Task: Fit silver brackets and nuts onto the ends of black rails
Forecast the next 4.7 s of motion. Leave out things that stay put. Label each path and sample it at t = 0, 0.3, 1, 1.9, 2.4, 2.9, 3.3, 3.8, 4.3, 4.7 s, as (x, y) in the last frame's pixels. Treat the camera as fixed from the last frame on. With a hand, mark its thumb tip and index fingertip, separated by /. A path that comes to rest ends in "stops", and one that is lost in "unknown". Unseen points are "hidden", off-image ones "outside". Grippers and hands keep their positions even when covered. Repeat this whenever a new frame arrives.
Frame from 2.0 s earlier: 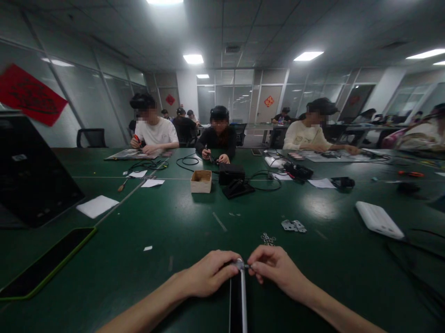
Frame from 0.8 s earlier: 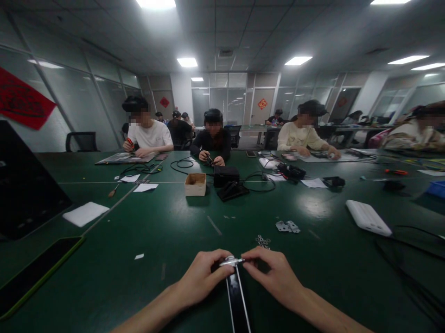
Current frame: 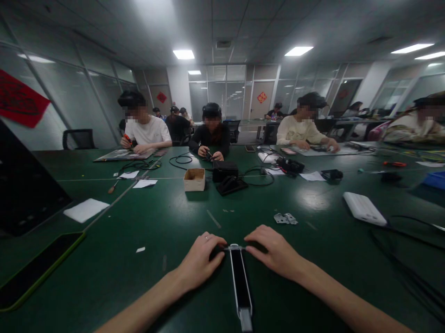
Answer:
left hand: (220, 254)/(227, 247) (220, 252)/(225, 248) (221, 254)/(227, 251) (225, 261)/(231, 245) (230, 265)/(233, 268) (220, 248)/(220, 251) (221, 251)/(220, 254) (219, 253)/(221, 253) (222, 251)/(227, 250) (223, 252)/(226, 250)
right hand: (250, 246)/(246, 241) (272, 229)/(267, 227) (270, 233)/(272, 235) (259, 239)/(261, 240) (239, 264)/(249, 268) (248, 252)/(245, 249) stops

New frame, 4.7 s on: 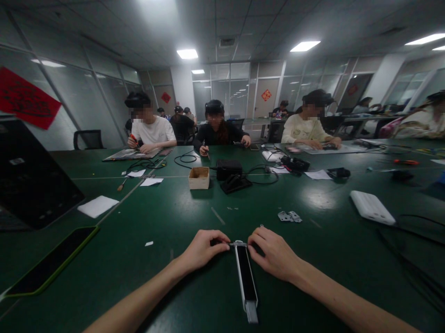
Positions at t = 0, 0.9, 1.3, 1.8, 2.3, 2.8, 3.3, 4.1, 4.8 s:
right hand: (252, 246)/(248, 248) (249, 248)/(247, 246) (277, 225)/(272, 224) (269, 231)/(267, 231) (273, 229)/(272, 229) (271, 234)/(267, 236) (257, 243)/(252, 243) (252, 249)/(245, 247) (250, 250)/(245, 247)

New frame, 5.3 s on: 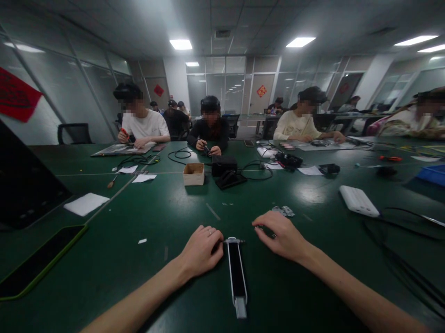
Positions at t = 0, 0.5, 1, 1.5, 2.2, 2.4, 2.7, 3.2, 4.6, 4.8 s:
right hand: (257, 232)/(252, 229) (262, 237)/(258, 236) (275, 220)/(273, 222) (269, 236)/(266, 233) (280, 242)/(279, 241) (279, 240)/(280, 243) (277, 238)/(280, 242) (274, 232)/(277, 236) (247, 245)/(242, 243) (246, 245)/(240, 242)

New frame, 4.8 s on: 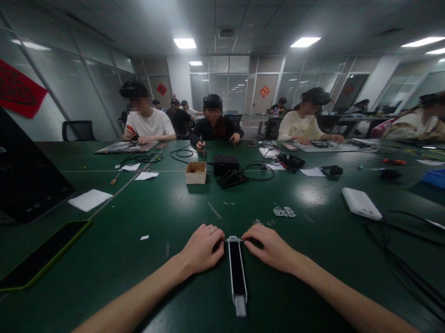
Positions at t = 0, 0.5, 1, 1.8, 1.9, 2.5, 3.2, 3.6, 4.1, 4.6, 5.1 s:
right hand: (247, 244)/(241, 241) (244, 244)/(239, 241) (244, 245)/(240, 240) (248, 244)/(243, 236) (259, 232)/(253, 227) (266, 236)/(265, 237) (269, 241)/(269, 241) (258, 240)/(256, 238) (249, 244)/(244, 240) (246, 244)/(242, 239) (244, 246)/(241, 240)

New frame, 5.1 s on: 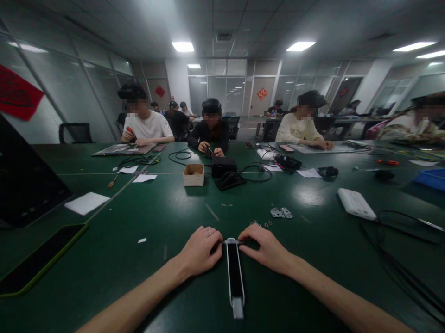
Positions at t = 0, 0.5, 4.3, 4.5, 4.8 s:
right hand: (242, 247)/(239, 242) (242, 247)/(239, 242) (347, 218)/(369, 212) (337, 214)/(350, 203) (277, 218)/(273, 216)

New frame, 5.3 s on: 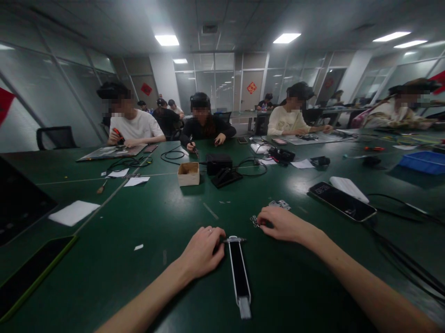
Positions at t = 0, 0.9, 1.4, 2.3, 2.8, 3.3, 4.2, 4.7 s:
right hand: (262, 226)/(259, 226) (256, 230)/(258, 229) (259, 229)/(257, 230) (255, 234)/(250, 232) (249, 236)/(241, 234) (250, 239)/(245, 238) (248, 243)/(243, 241) (245, 244)/(239, 241)

